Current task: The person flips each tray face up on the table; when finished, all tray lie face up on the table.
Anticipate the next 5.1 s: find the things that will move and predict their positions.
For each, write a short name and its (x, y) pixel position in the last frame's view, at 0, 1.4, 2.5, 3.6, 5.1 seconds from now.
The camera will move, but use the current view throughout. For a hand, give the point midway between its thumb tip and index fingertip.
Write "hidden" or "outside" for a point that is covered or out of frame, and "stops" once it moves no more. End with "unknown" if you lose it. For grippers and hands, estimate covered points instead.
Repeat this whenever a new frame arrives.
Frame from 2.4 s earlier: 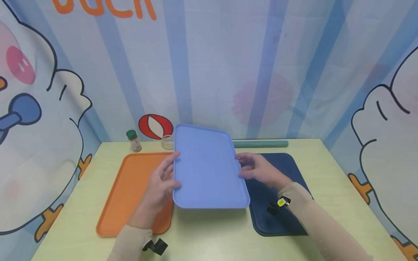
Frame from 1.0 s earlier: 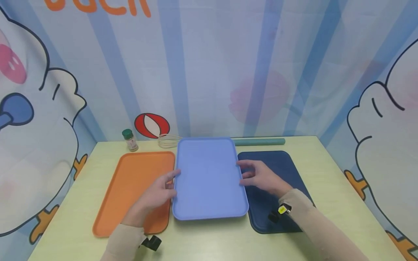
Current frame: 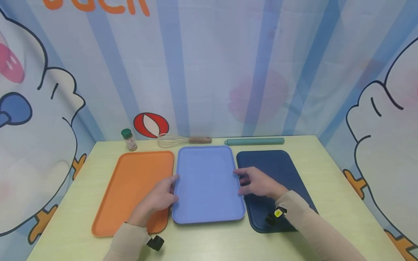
left hand: (180, 182) (186, 179) (186, 178) (191, 178) (246, 194)
right hand: (233, 178) (233, 181) (233, 181) (238, 176) (278, 159)

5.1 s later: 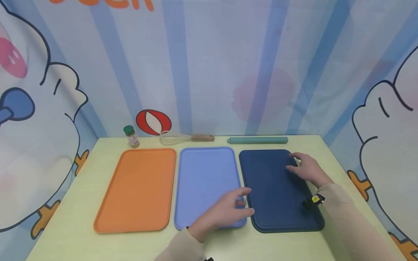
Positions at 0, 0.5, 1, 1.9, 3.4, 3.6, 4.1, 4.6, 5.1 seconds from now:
dark navy tray: (277, 188) (277, 188) (277, 188) (279, 188) (281, 187) (281, 187) (283, 185) (284, 184) (286, 182)
left hand: (249, 194) (258, 195) (263, 196) (266, 191) stops
right hand: (281, 159) (282, 160) (283, 163) (285, 161) (293, 157) (293, 157) (296, 154) (297, 151) (298, 147)

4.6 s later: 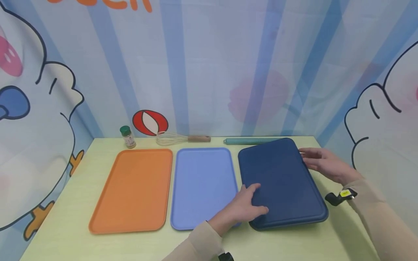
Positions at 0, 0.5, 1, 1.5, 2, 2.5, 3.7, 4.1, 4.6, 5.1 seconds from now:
dark navy tray: (280, 183) (281, 181) (282, 179) (281, 178) (279, 178) (277, 178) (266, 177) (268, 177) (271, 178) (273, 180)
right hand: (292, 151) (293, 148) (290, 143) (287, 140) (283, 137) (279, 136) (265, 134) (261, 135) (257, 136) (251, 141)

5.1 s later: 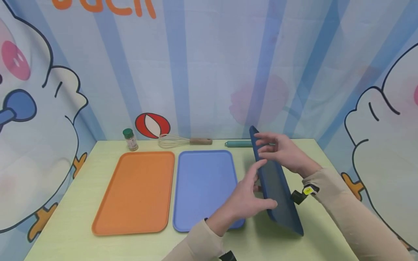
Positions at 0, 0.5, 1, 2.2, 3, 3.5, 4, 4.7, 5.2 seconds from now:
dark navy tray: (274, 181) (275, 184) (272, 185) (267, 172) (268, 174) (270, 178) (272, 181) (273, 184) (274, 186)
left hand: (267, 175) (265, 179) (259, 180) (247, 172) (241, 178) (240, 181) (244, 184) (249, 185) (251, 186)
right hand: (253, 143) (250, 147) (258, 149) (278, 165) (284, 168) (287, 171) (288, 173) (290, 177) (291, 178)

